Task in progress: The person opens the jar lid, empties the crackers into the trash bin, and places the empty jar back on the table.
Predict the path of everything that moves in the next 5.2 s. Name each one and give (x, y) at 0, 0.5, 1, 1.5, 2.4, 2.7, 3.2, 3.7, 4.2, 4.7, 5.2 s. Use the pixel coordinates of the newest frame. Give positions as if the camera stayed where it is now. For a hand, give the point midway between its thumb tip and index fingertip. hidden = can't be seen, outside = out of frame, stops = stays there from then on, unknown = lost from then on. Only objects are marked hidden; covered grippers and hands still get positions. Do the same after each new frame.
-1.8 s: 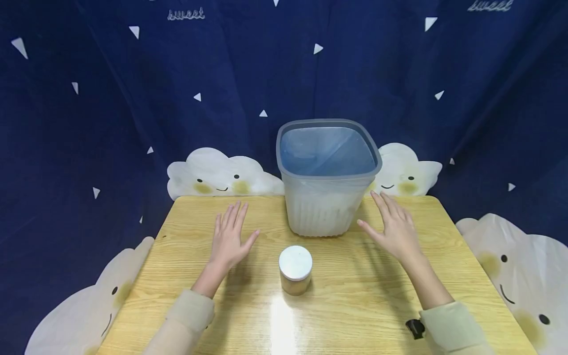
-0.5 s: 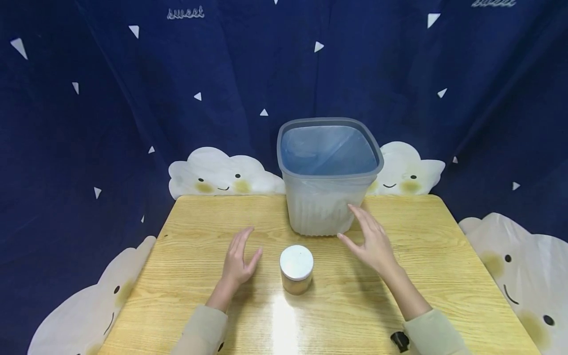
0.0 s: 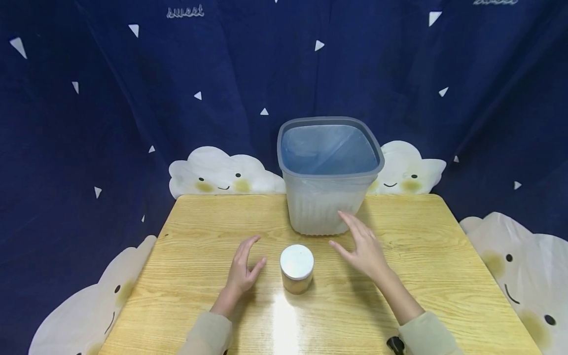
left hand: (264, 247) (268, 255) (274, 262) (280, 267) (288, 270) (289, 271) (291, 270) stops
right hand: (337, 227) (329, 234) (323, 238) (315, 242) (304, 249) (300, 251) (298, 256) (295, 259) (292, 264) stops

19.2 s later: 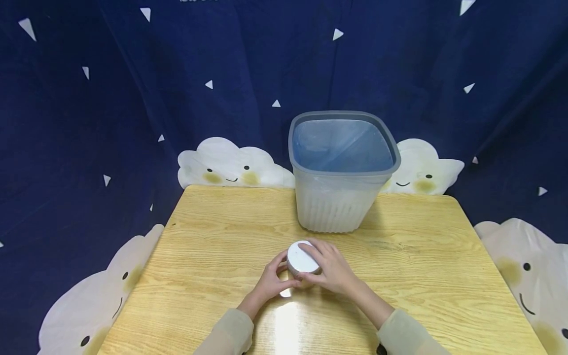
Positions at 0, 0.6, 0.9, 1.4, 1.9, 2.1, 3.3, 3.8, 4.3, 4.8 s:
white round jar lid: (304, 256) (305, 254) (308, 251) (315, 245) (324, 241) (328, 240) (347, 237) (357, 238) (366, 238) (376, 237)
right hand: (302, 260) (303, 257) (306, 253) (313, 247) (322, 243) unknown

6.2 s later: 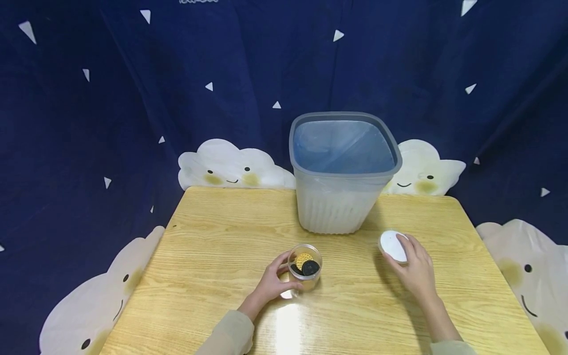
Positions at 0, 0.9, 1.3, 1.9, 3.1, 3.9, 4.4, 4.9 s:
white round jar lid: (396, 247) (397, 250) (397, 253) (397, 256) (396, 263) stops
right hand: (393, 246) (394, 249) (395, 252) (395, 255) (394, 261) (394, 263) (393, 263) (399, 255)

